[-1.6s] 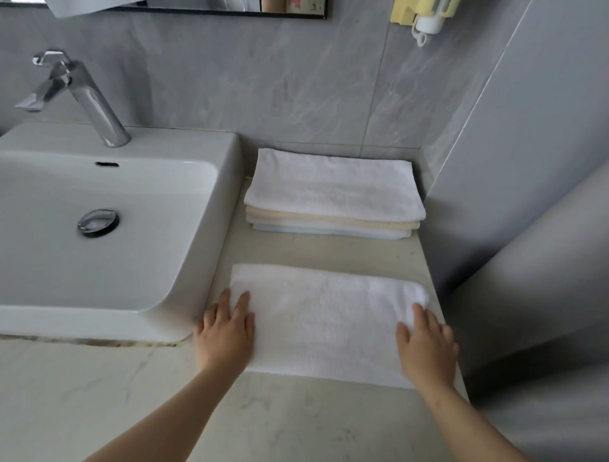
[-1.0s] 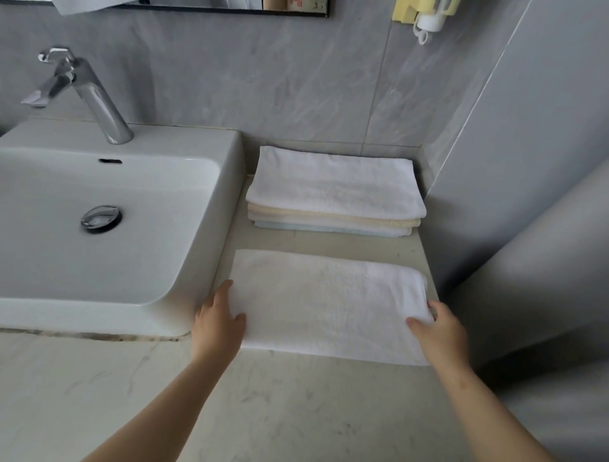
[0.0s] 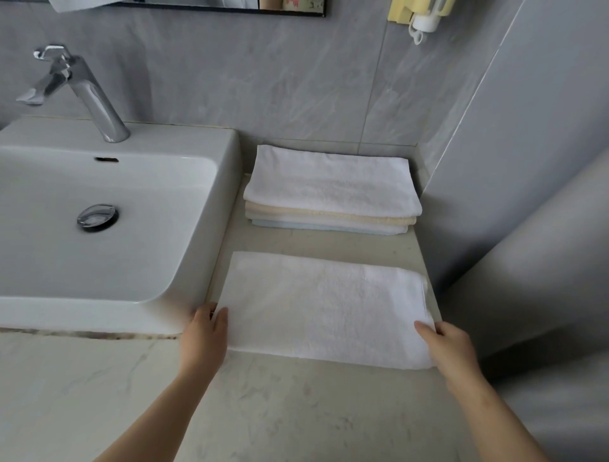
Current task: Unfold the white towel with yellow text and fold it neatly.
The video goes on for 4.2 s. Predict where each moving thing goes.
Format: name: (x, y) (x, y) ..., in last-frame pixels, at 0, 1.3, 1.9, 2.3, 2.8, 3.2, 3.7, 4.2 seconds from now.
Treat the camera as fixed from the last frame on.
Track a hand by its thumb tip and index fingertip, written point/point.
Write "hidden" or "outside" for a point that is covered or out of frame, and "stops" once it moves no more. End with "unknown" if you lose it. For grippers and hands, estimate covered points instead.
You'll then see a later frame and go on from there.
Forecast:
white folded towel: (325, 308) (323, 312) (331, 316) (324, 323) (323, 325) (327, 255) (332, 178) (332, 178)
left hand: (221, 309)/(217, 313) (314, 290)/(312, 259) (258, 275)/(247, 252) (256, 295)/(214, 293) (249, 303)/(237, 294) (238, 215)/(231, 229) (246, 140)/(239, 152) (260, 151)/(253, 160)
right hand: (414, 325)/(419, 338) (325, 291)/(335, 263) (392, 295)/(421, 281) (398, 303)/(427, 318) (395, 313)/(415, 320) (412, 240)/(415, 248) (419, 155)/(422, 167) (409, 155)/(414, 164)

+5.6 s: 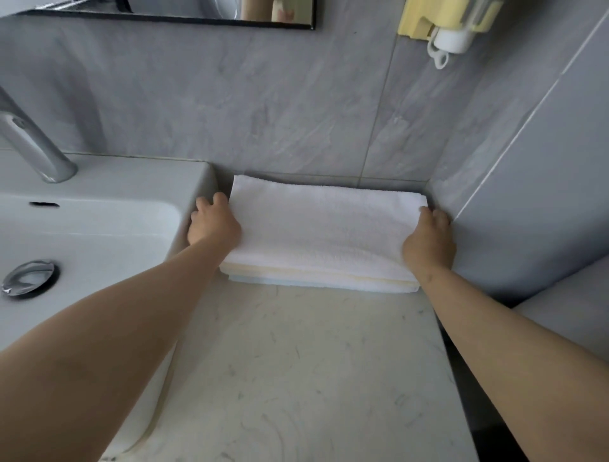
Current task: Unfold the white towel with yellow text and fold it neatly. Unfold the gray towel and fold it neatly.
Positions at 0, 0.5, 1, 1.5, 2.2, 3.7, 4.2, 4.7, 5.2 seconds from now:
left hand: (219, 216)/(219, 203) (235, 218)/(237, 190) (69, 283)/(65, 232) outside outside outside outside outside outside
right hand: (421, 238)/(423, 210) (354, 230)/(356, 198) (170, 277)/(170, 229) outside outside outside outside outside outside

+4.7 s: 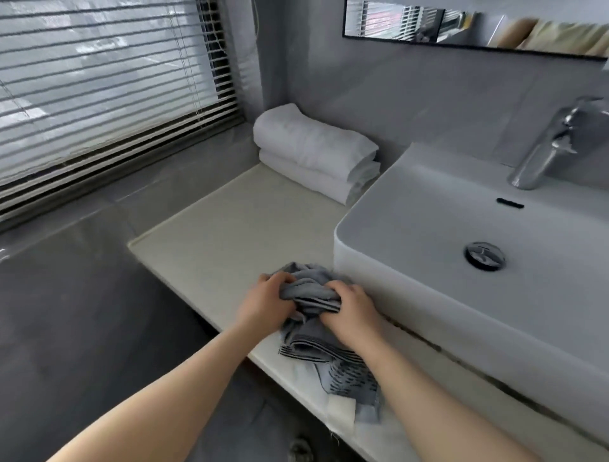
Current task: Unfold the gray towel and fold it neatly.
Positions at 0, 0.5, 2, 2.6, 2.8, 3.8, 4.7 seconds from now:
gray towel with striped border: (319, 324) (449, 444) outside outside outside outside outside
left hand: (289, 299)/(294, 276) (403, 373)/(412, 342) outside outside outside outside outside
right hand: (321, 310)/(322, 283) (439, 389)/(434, 344) outside outside outside outside outside

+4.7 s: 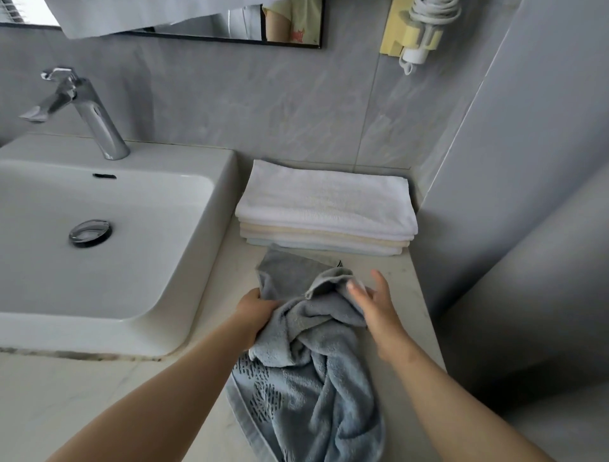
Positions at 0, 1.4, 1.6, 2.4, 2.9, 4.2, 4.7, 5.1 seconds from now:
gray towel with striped border: (309, 362) (303, 358) (303, 354) (297, 363) (284, 386) outside outside outside
left hand: (289, 302)/(278, 300) (259, 299)/(272, 286) (258, 298)/(267, 282) (241, 401)/(240, 385) outside (38, 444)/(64, 425) unknown
right hand: (345, 282)/(365, 266) (355, 299)/(356, 302) (374, 261)/(373, 256) (301, 416)/(297, 405) outside (460, 430)/(460, 399) unknown

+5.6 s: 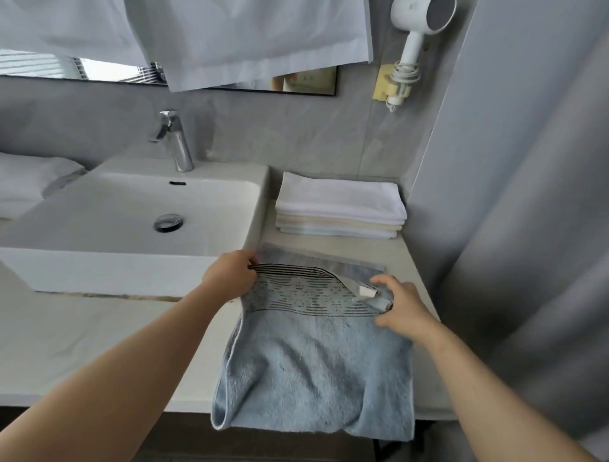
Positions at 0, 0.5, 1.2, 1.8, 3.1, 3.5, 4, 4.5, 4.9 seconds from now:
gray towel with striped border: (316, 348) (321, 336) (323, 313) (334, 299) (335, 287) (342, 247) (354, 190) (354, 202) (362, 191)
left hand: (248, 270)/(258, 267) (262, 246)/(271, 243) (274, 248)/(280, 250) (286, 237)/(283, 238) (292, 232)/(292, 232) (282, 177)/(283, 178) (270, 136)/(286, 126) (276, 148)/(279, 143) (289, 134)/(272, 127)
right hand: (376, 322)/(367, 283) (391, 260)/(388, 271) (382, 265)/(380, 269) (392, 249)/(390, 253) (383, 242)/(384, 242) (405, 194)/(407, 191) (438, 141)/(450, 137) (437, 149)/(450, 145) (450, 137)/(468, 134)

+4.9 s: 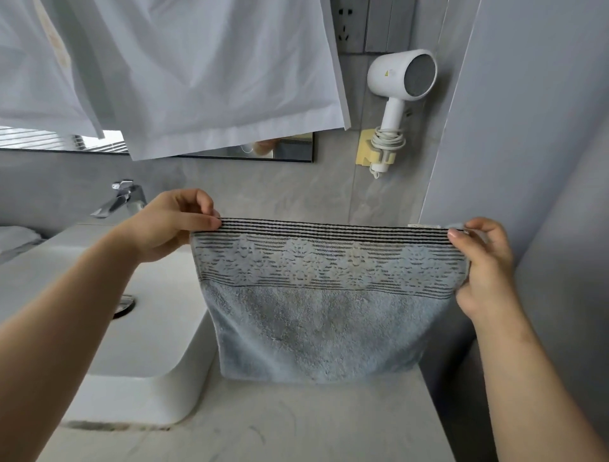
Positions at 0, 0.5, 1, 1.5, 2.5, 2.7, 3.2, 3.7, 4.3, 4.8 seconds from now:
gray towel with striped border: (325, 303) (329, 378) (323, 389) (324, 409) (310, 388) (313, 388) (313, 387) (319, 401) (309, 413) (306, 427)
left hand: (217, 233)/(205, 217) (240, 287)/(241, 279) (244, 303)/(254, 304) (293, 393)/(290, 370) (321, 431)/(334, 426) (298, 394)/(304, 390) (282, 444)/(278, 422) (268, 402)/(272, 396) (188, 444)/(175, 445) outside
right hand: (442, 225)/(466, 223) (408, 288)/(412, 274) (394, 317)/(392, 308) (400, 383)/(402, 370) (397, 417)/(382, 393) (377, 415)/(379, 384) (383, 381)/(380, 385) (392, 412)/(395, 426) (414, 459)/outside outside

